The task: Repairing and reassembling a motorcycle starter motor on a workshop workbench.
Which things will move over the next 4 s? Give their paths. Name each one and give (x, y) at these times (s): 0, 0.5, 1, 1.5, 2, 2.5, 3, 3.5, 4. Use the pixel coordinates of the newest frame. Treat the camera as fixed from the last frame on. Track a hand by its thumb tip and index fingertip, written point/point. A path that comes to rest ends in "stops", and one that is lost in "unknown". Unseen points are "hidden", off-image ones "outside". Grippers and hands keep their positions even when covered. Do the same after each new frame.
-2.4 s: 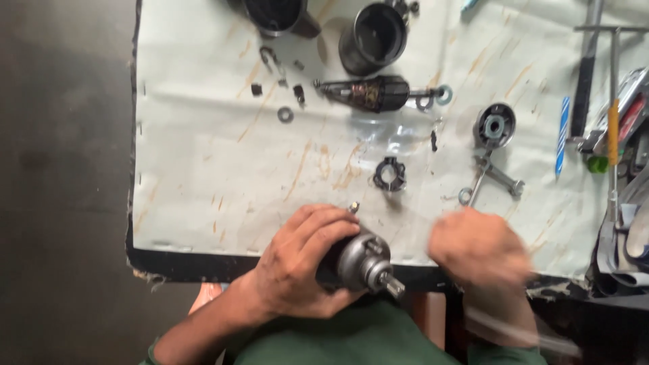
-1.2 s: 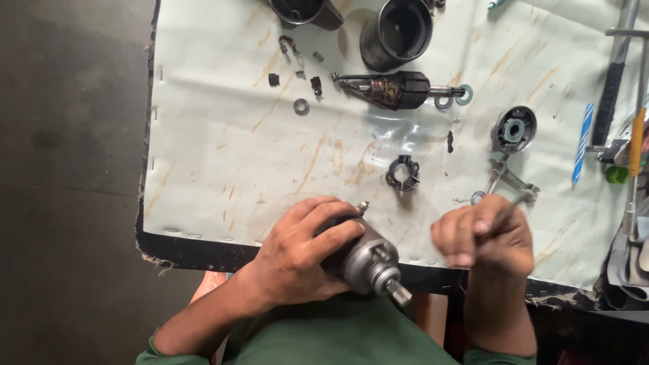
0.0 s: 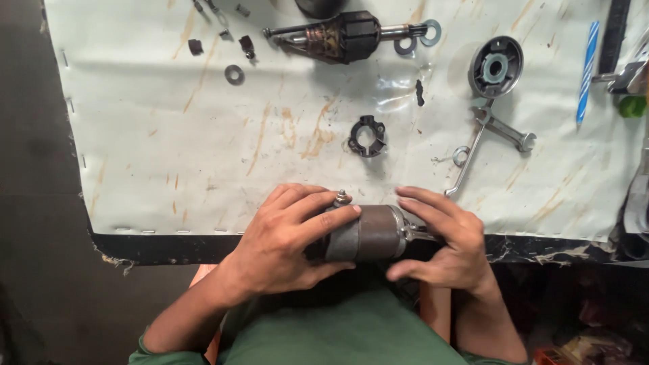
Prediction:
right hand: (393, 272)/(412, 197) (382, 268)/(396, 199) (403, 276)/(413, 203) (416, 230)/(426, 218) (402, 231)/(409, 224) (399, 236)/(405, 218) (401, 233)/(409, 219) (396, 234)/(406, 220) (395, 236)/(403, 220)

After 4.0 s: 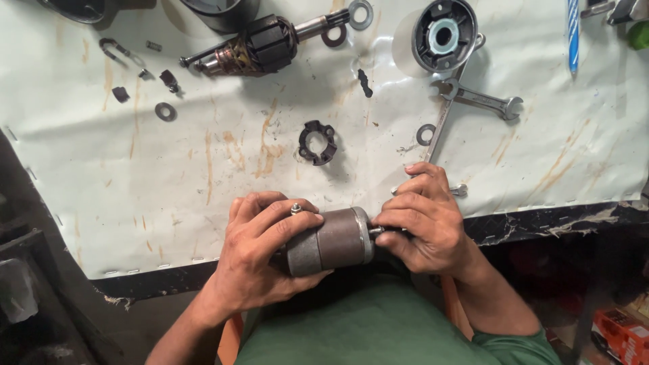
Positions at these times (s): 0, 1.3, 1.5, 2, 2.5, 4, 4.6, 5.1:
right hand: (371, 239)/(378, 220) (374, 236)/(383, 223) (373, 235)/(380, 220) (373, 234)/(378, 216) (374, 234)/(381, 213) (374, 227)/(379, 216) (376, 223)/(379, 207) (369, 222)/(375, 207)

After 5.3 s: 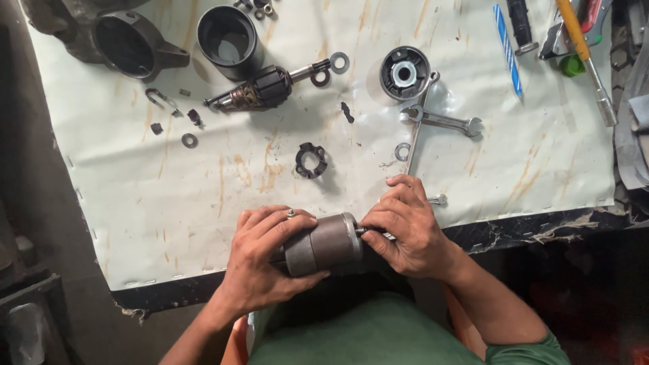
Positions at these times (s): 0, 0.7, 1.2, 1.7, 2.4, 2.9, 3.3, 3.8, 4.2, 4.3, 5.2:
assembled starter motor: (322, 244) (289, 234) (296, 218) (280, 222) (283, 230) (279, 234) (283, 230) (287, 221) (294, 225) (294, 225) (293, 230)
small open-end wrench: (433, 200) (433, 200) (433, 200) (409, 208) (341, 250) (330, 245) (335, 241) (342, 224) (371, 232) (364, 226) (332, 235)
left hand: (319, 271)/(311, 221) (307, 273)/(267, 215) (306, 245)/(269, 193) (305, 250)/(256, 188) (285, 263)/(292, 193) (282, 267)/(288, 195) (288, 265)/(286, 196) (319, 241)/(264, 199) (319, 246)/(271, 196) (316, 248)/(276, 193) (299, 259)/(277, 181)
right hand: (360, 236)/(365, 223) (329, 286)/(326, 192) (300, 254)/(307, 194) (405, 215)/(403, 200) (343, 248)/(331, 236) (337, 265)/(311, 245) (343, 266)/(315, 245) (357, 238)/(327, 219) (370, 221)/(366, 212) (365, 221)/(352, 208) (354, 234)/(314, 236)

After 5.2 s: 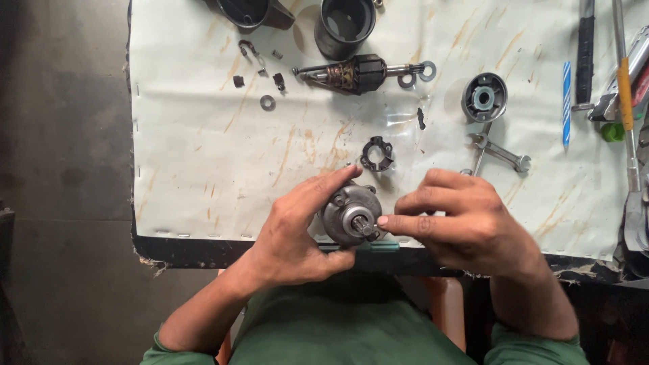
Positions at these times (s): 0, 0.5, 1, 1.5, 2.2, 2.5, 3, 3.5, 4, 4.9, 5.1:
assembled starter motor: (352, 215) (353, 213) (354, 202) (351, 203) (352, 209) (350, 207) (359, 213) (348, 215) (357, 208) (361, 216) (361, 215)
small open-end wrench: (401, 225) (408, 232) (423, 262) (414, 210) (407, 220) (407, 228) (411, 218) (444, 218) (410, 244) (417, 238) (421, 235)
left hand: (346, 245)/(353, 164) (367, 235)/(341, 174) (378, 227)/(331, 175) (360, 229)/(347, 164) (352, 236)/(349, 163) (371, 230)/(335, 176) (357, 246)/(356, 175) (381, 245)/(341, 187) (368, 233)/(349, 175) (392, 238)/(346, 176) (365, 253)/(347, 170)
right hand: (413, 230)/(382, 223) (399, 241)/(390, 219) (411, 253)/(421, 235) (410, 220)/(401, 204) (404, 232)/(385, 223) (384, 232)/(384, 222) (394, 214)/(396, 201) (423, 214)/(429, 202) (400, 243)/(397, 230) (405, 233)/(404, 220) (407, 228)/(407, 214)

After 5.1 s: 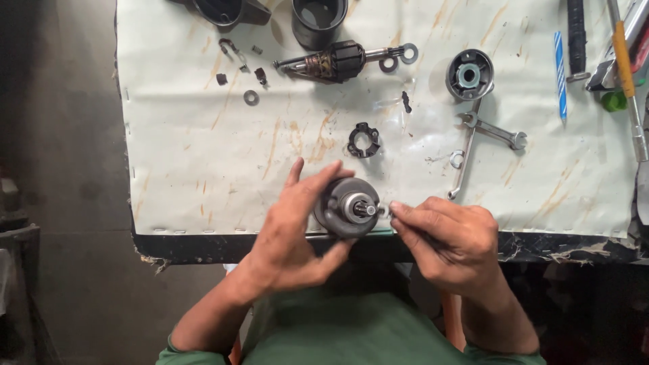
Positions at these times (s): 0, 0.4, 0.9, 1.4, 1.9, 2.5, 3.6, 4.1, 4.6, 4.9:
assembled starter motor: (349, 208) (362, 228) (344, 222) (354, 214) (353, 215) (335, 207) (341, 214) (370, 206) (375, 212) (373, 212)
small open-end wrench: (408, 224) (401, 216) (435, 220) (390, 252) (393, 249) (385, 234) (433, 237) (400, 250) (416, 244) (414, 246)
left hand: (357, 246)/(331, 163) (362, 263)/(358, 182) (373, 264)/(344, 193) (379, 246)/(334, 183) (359, 237)/(344, 174) (355, 228)/(312, 156) (356, 242)/(324, 178) (369, 245)/(349, 173) (381, 244)/(361, 175) (383, 247)/(364, 180)
right hand: (397, 219)/(394, 205) (396, 214)/(388, 198) (428, 225)/(419, 205) (382, 251)/(384, 237) (387, 246)/(383, 230) (378, 231)/(373, 217) (423, 226)/(433, 212) (389, 245)/(392, 231) (408, 240)/(411, 227) (405, 248)/(404, 234)

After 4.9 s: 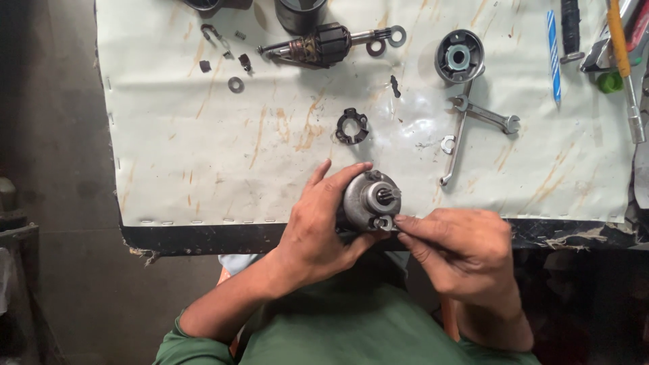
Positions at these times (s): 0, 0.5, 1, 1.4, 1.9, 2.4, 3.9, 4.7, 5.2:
assembled starter motor: (370, 201) (365, 203) (378, 236) (377, 224) (369, 202) (363, 196) (362, 196) (370, 222) (376, 241)
small open-end wrench: (411, 232) (426, 222) (405, 225) (466, 200) (391, 238) (397, 237) (406, 235) (420, 221) (416, 226)
left hand: (381, 236)/(360, 167) (390, 246)/(352, 151) (398, 276)/(377, 181) (408, 262)/(384, 187) (378, 232)/(353, 165) (386, 220)/(350, 162) (382, 221)/(343, 154) (376, 255)/(368, 185) (369, 264)/(379, 202)
right hand: (402, 235)/(400, 220) (417, 222)/(415, 203) (414, 224)/(400, 205) (443, 199)/(450, 188) (381, 235)/(386, 222) (386, 230)/(395, 224) (394, 229)/(404, 223) (409, 217)/(417, 206) (408, 226)/(404, 214)

